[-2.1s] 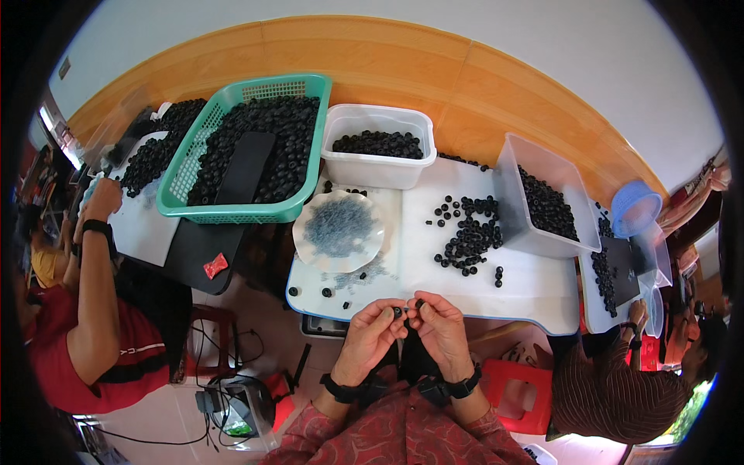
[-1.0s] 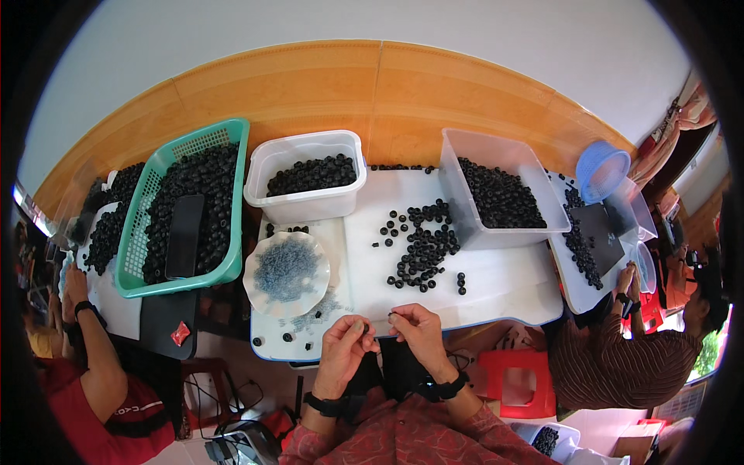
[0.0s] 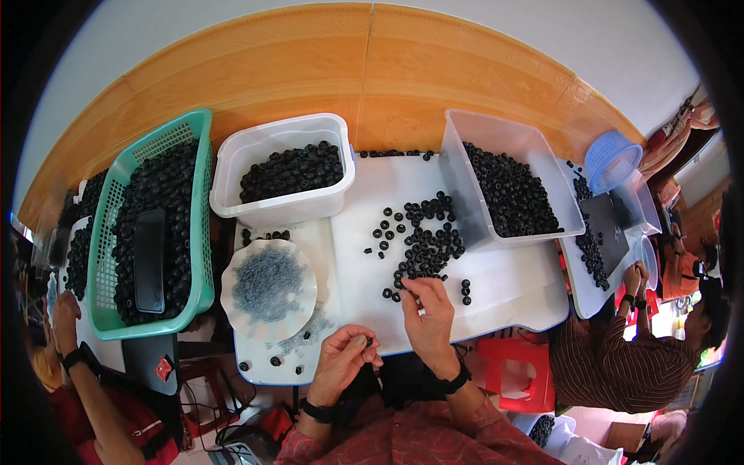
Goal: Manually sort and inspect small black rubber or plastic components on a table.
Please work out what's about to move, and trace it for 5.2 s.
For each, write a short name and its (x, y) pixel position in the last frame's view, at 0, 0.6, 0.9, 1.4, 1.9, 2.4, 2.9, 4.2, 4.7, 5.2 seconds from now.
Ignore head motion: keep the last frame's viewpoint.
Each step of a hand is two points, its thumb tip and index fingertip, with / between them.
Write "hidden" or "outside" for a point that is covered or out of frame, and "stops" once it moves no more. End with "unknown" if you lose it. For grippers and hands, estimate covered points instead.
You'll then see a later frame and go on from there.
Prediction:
black ring-shaped cap: (369, 342) (367, 343) (366, 344) (366, 344) (366, 345) (367, 348) (388, 343) (405, 337) stops
small black plastic insert: (403, 280) (420, 274) (428, 272) (440, 268) (438, 280) (433, 283) (433, 295) (413, 333) (410, 334) hidden
left hand: (361, 336)/(371, 334) (358, 338)/(369, 337) (357, 339)/(369, 338) (359, 342)/(369, 337) (359, 342)/(369, 338) (360, 344)/(370, 340) (380, 338)/(390, 334) (393, 335)/(404, 326) (395, 336)/(401, 327) (393, 338)/(396, 329)
right hand: (404, 295)/(408, 279) (397, 282)/(397, 268) (451, 284)/(450, 269) (453, 281)/(447, 266) (447, 286)/(444, 277) (442, 289)/(439, 279) (438, 310)/(434, 297) (413, 339)/(413, 324) (412, 339)/(410, 326) (410, 339)/(407, 328)

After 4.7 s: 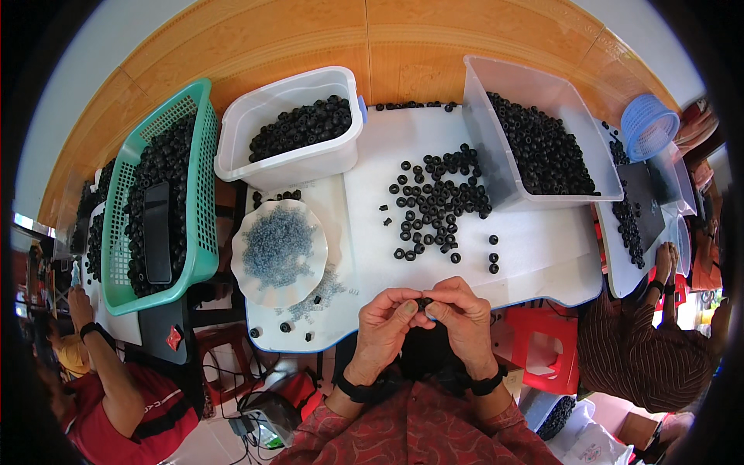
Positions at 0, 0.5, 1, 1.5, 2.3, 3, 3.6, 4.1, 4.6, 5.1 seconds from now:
black ring-shaped cap: (421, 303) (417, 304) (405, 303) (399, 309) (389, 304) hidden hidden hidden hidden hidden
left hand: (409, 303)/(417, 292) (408, 305)/(412, 294) (397, 304)/(402, 295) (392, 308)/(395, 300) (384, 307)/(387, 296) (384, 286)/(383, 277) (387, 298)/(386, 284) (377, 296)/(388, 279) (376, 294)/(386, 285) (384, 301)/(386, 287)
right hand: (428, 307)/(427, 292) (427, 307)/(423, 294) (415, 306)/(409, 294) (408, 310)/(403, 300) (401, 306)/(393, 296) (396, 288)/(391, 285) (368, 304)/(360, 281) (366, 303)/(353, 284) (370, 298)/(358, 286) (360, 295)/(355, 280)

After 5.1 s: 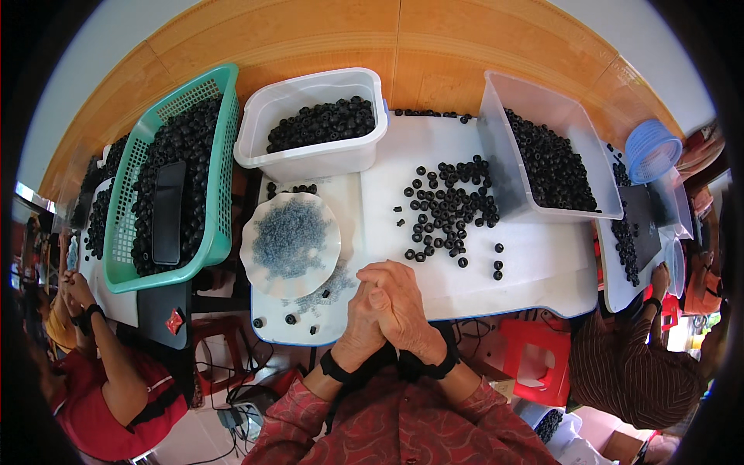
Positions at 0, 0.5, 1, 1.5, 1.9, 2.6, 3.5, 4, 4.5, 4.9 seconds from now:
black ring-shaped cap: hidden hidden hidden (392, 287) (386, 298) (398, 310) hidden hidden hidden hidden
left hand: (392, 298)/(395, 286) (396, 300)/(399, 285) (401, 301)/(399, 287) (384, 286)/(386, 276) (373, 295)/(385, 286) (397, 313)/(399, 301) (333, 378)/(339, 377) unknown
right hand: (371, 291)/(365, 276) (366, 290)/(362, 281) (381, 281)/(372, 281) (403, 285)/(401, 273) (397, 302)/(396, 294) (409, 313)/(408, 305) (435, 301)/(436, 297) (470, 269)/(471, 247) (462, 262)/(461, 247) (462, 263)/(464, 254)

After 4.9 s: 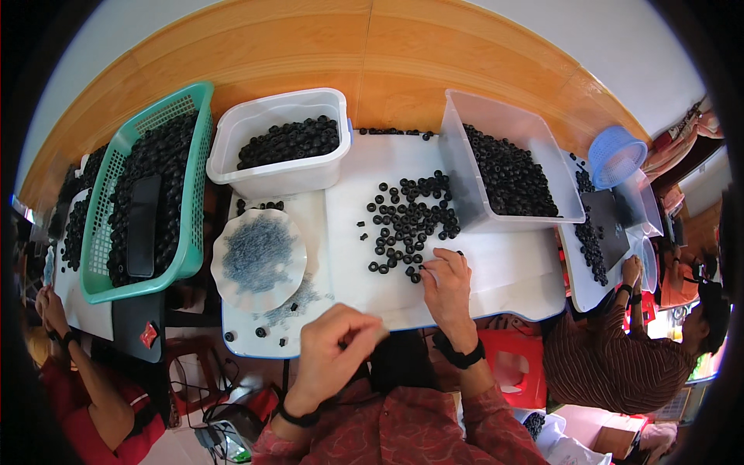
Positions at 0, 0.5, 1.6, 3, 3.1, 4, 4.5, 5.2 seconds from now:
black ring-shaped cap: hidden (386, 271) (374, 299) (303, 329) (302, 330) hidden hidden (306, 328)
small black plastic insert: hidden (415, 280) (389, 286) (381, 281) stops
left hand: (381, 339)/(379, 334) (385, 278)/(382, 266) (375, 307)/(375, 291) (297, 332)/(300, 317) (296, 332)/(299, 317) unknown
right hand: (427, 274)/(428, 266) (420, 290)/(424, 283) (396, 290)/(397, 285) (337, 291)/(325, 273) (340, 290)/(329, 276) (322, 288)/(316, 280) (322, 290)/(317, 283) (330, 291)/(330, 286)

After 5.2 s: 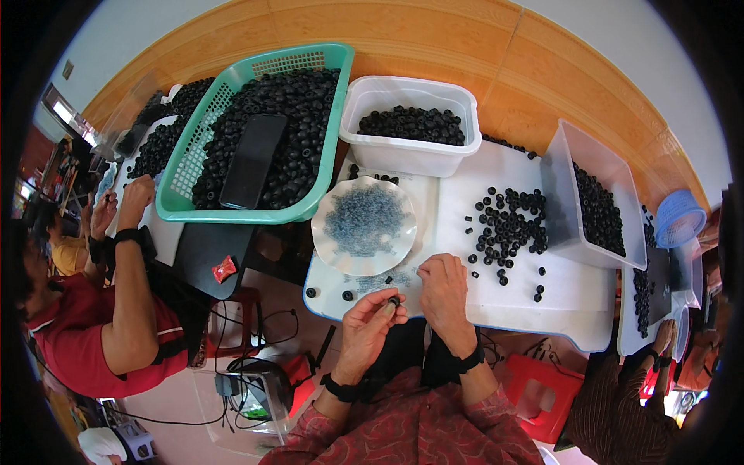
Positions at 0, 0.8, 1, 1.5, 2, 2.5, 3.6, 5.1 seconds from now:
black ring-shaped cap: (394, 302) (396, 302) (396, 302) (401, 302) (413, 302) (420, 301) (422, 305) (426, 311)
tiny translucent blue-grey piece: hidden hidden (414, 277) (431, 280) (435, 291) (438, 300) (426, 305) hidden
left hand: (389, 307)/(394, 290) (392, 306)/(397, 291) (391, 306)/(397, 291) (394, 308)/(400, 290) (405, 305)/(414, 290) (409, 302)/(421, 291) (411, 303)/(420, 296) (416, 306)/(426, 301)
right hand: (423, 273)/(425, 268) (424, 282)/(419, 270) (423, 283)/(421, 274) (432, 283)/(435, 276) (442, 292)/(439, 282) (443, 303)/(444, 295) (431, 312)/(432, 303) (461, 292)/(465, 284)

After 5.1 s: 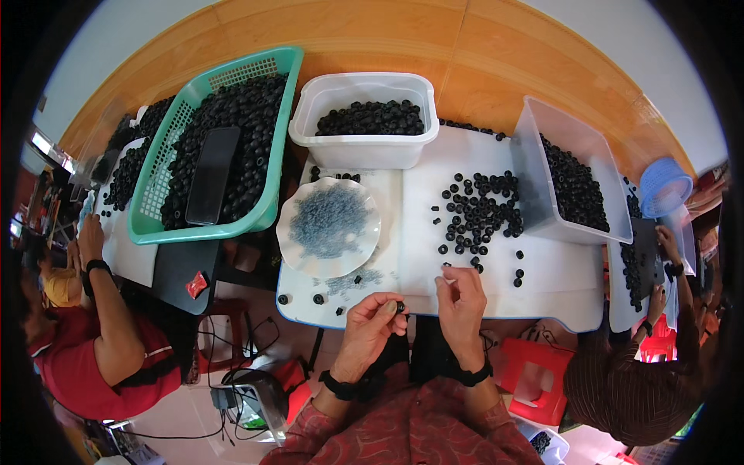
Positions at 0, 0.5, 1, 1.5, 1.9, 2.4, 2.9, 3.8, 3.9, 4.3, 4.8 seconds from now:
black ring-shaped cap: (400, 307) (408, 305) (415, 303) (413, 302) (413, 304) (414, 304) (412, 305) (408, 306) (407, 305) (405, 310) (410, 304)
small black plastic insert: (446, 266) (443, 275) (423, 296) (425, 302) (421, 304) (419, 305) hidden hidden hidden hidden hidden
left hand: (390, 303)/(400, 297) (398, 303)/(408, 294) (405, 302)/(416, 293) (401, 299)/(414, 291) (402, 299)/(415, 293) (404, 300)/(415, 292) (404, 303)/(413, 293) (400, 305)/(407, 297) (398, 304)/(405, 296) (398, 308)/(404, 300) (404, 302)/(409, 296)
right hand: (435, 284)/(438, 277) (447, 280)/(450, 272) (427, 303)/(427, 289) (428, 307)/(428, 299) (425, 308)/(426, 300) (426, 308)/(427, 300) (425, 307)/(425, 300) (417, 310)/(418, 302) stops

